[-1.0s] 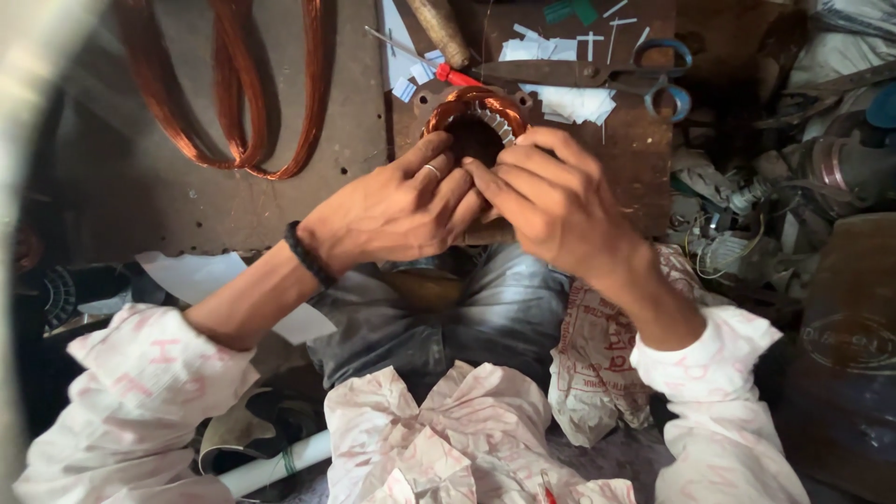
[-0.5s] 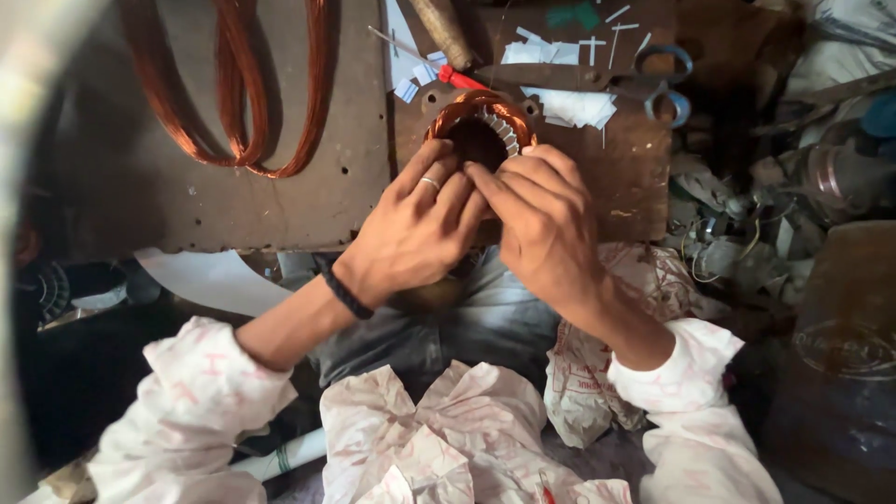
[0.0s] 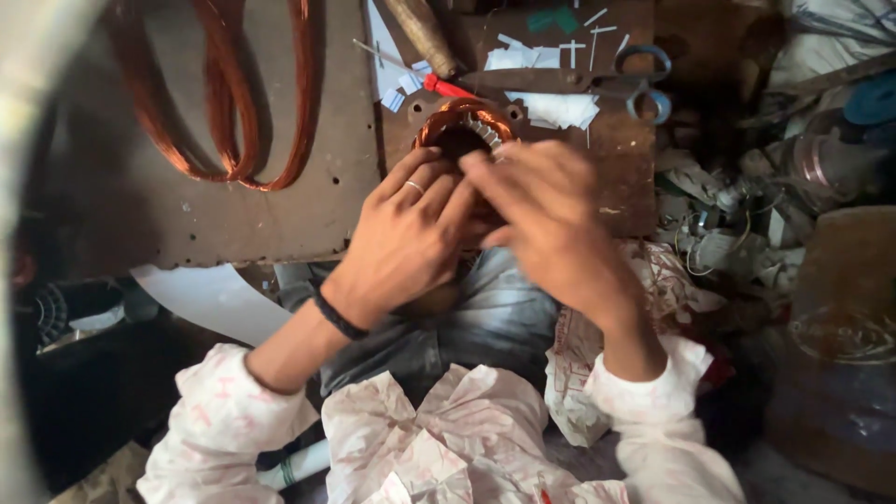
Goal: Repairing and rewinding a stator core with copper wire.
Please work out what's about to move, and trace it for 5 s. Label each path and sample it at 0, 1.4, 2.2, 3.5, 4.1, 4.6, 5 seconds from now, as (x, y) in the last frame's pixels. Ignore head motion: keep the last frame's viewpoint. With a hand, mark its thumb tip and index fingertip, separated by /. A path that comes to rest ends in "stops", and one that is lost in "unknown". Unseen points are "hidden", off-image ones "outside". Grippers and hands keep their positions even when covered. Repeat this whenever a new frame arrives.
stator core with copper windings: (465, 151) (461, 152) (446, 150) (440, 161) (440, 170) (445, 156) (446, 154)
left hand: (469, 229)/(468, 181) (485, 232)/(487, 166) (422, 224)/(429, 188) (392, 221)/(379, 34) (388, 215)/(395, 48) (464, 235)/(464, 160) (412, 218)/(373, 61)
right hand: (500, 213)/(487, 152) (538, 208)/(537, 176) (474, 205)/(458, 196) (463, 230)/(437, 196) (479, 213)/(439, 197) (539, 204)/(530, 179) (409, 207)/(432, 72)

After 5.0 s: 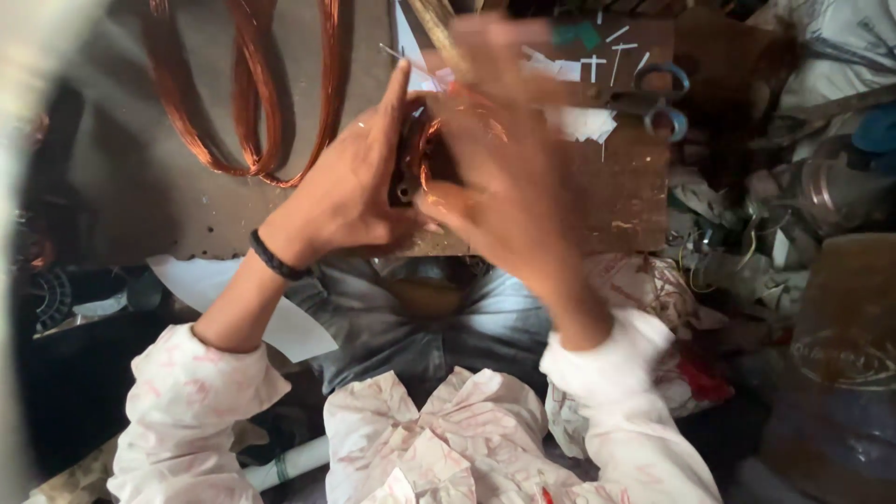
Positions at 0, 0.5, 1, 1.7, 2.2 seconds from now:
left hand: (425, 219)/(399, 66) (433, 233)/(449, 117) (419, 230)/(449, 179) (445, 230)/(446, 201) (506, 229)/(485, 156)
right hand: (429, 206)/(458, 79) (490, 202)/(470, 197) (524, 203)/(505, 197) (486, 210)/(474, 196) (595, 219)/(601, 146)

